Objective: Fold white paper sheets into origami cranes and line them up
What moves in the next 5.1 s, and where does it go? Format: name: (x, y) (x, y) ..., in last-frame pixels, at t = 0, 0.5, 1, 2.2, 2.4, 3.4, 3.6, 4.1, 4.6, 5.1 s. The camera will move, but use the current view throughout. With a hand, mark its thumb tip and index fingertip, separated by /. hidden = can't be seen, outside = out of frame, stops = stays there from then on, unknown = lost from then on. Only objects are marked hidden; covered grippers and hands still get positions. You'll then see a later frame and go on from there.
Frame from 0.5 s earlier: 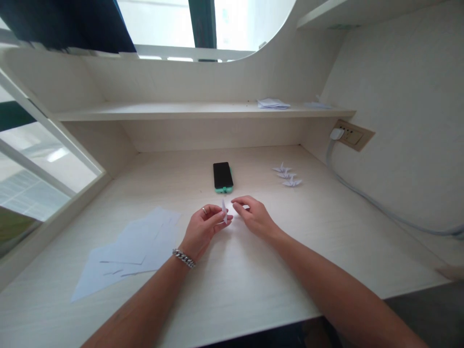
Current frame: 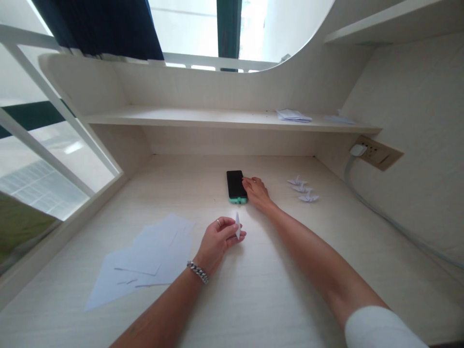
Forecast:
partly folded white origami paper: (238, 226) (238, 225) (236, 225) (239, 220) (241, 222) (246, 223) (246, 223) (247, 223) (247, 227) (248, 235)
left hand: (241, 225)/(234, 225) (239, 222)/(233, 223) (239, 222)/(232, 223) (240, 223)/(236, 224) (242, 226)/(237, 225) (249, 233)/(246, 226) stops
right hand: (244, 182)/(242, 181) (247, 182)/(243, 182) (242, 181)/(239, 185) (238, 232)/(238, 227) (239, 235)/(239, 225) (250, 232)/(246, 231) (249, 232)/(245, 229) (251, 229)/(247, 224) (248, 231)/(246, 228) (247, 227)/(247, 226)

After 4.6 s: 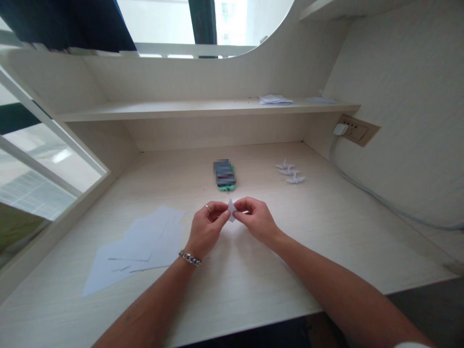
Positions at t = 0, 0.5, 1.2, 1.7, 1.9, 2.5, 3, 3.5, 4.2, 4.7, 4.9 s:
partly folded white origami paper: (231, 210) (233, 216) (234, 218) (236, 221) (234, 220) (230, 217) (228, 213) (229, 216) (229, 221) (229, 221) (234, 209)
left hand: (232, 212)/(229, 209) (232, 212)/(230, 210) (233, 212)/(228, 207) (237, 216)/(231, 210) (235, 214)/(228, 209) (231, 210)/(229, 215) (232, 209)/(230, 214) (230, 210)/(225, 221) (228, 208)/(227, 211) (226, 205)/(226, 213) (227, 206)/(226, 207)
right hand: (233, 213)/(231, 210) (231, 209)/(232, 209) (233, 209)/(236, 206) (233, 209)/(236, 204) (231, 210)/(234, 202) (226, 219)/(231, 226) (229, 218)/(234, 226) (227, 222)/(232, 231) (228, 219)/(233, 227) (231, 216)/(233, 222) (235, 208)/(236, 211)

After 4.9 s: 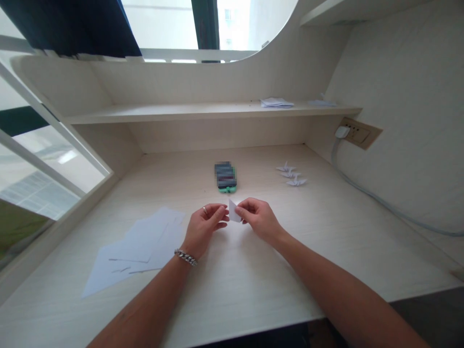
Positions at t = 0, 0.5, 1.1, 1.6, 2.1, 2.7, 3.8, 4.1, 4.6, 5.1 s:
left hand: (227, 208)/(227, 208) (230, 213)/(228, 200) (228, 212)/(226, 204) (224, 206)/(223, 206) (220, 203)/(219, 202) (232, 211)/(220, 201) (230, 212)/(227, 204) (224, 209)/(226, 206) (232, 216)/(225, 212) (232, 214)/(224, 211)
right hand: (235, 210)/(236, 213) (234, 212)/(229, 202) (231, 216)/(230, 208) (233, 219)/(235, 220) (228, 215)/(234, 217) (229, 214)/(234, 217) (232, 214)/(236, 219) (233, 221)/(236, 224) (232, 221)/(235, 224) (225, 224)/(229, 213)

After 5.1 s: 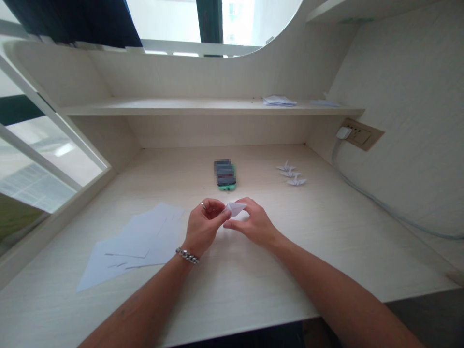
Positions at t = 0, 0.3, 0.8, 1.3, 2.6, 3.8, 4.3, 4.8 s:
left hand: (231, 212)/(223, 208) (232, 212)/(224, 206) (232, 211)/(232, 216) (231, 208)/(230, 214) (234, 213)/(230, 209) (232, 211)/(228, 204) (232, 212)/(229, 207) (234, 214)/(230, 211)
right hand: (224, 222)/(228, 211) (232, 207)/(231, 213) (232, 211)/(234, 204) (230, 212)/(235, 222) (233, 209)/(233, 204) (235, 209)/(231, 201) (233, 211)/(232, 206) (231, 213)/(232, 210)

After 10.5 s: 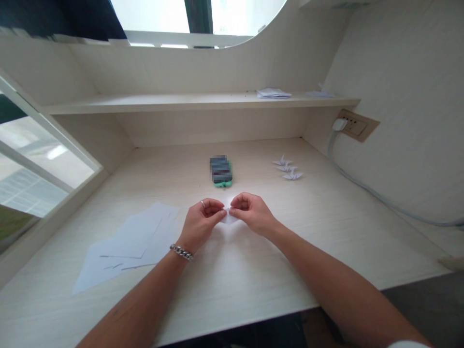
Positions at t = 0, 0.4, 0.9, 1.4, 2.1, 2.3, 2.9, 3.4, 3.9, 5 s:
left hand: (229, 211)/(222, 207) (227, 211)/(220, 208) (224, 218)/(225, 210) (231, 219)/(228, 214) (226, 217)/(224, 209) (227, 216)/(225, 212) (223, 214)/(221, 208) (225, 209)/(222, 204) (222, 208)/(219, 203) (227, 217)/(227, 216)
right hand: (229, 211)/(232, 206) (231, 211)/(230, 202) (233, 213)/(234, 207) (231, 218)/(231, 214) (235, 214)/(233, 208) (236, 215)/(233, 209) (242, 205)/(237, 199) (227, 208)/(222, 204) (229, 208)/(227, 210) (227, 212)/(227, 214)

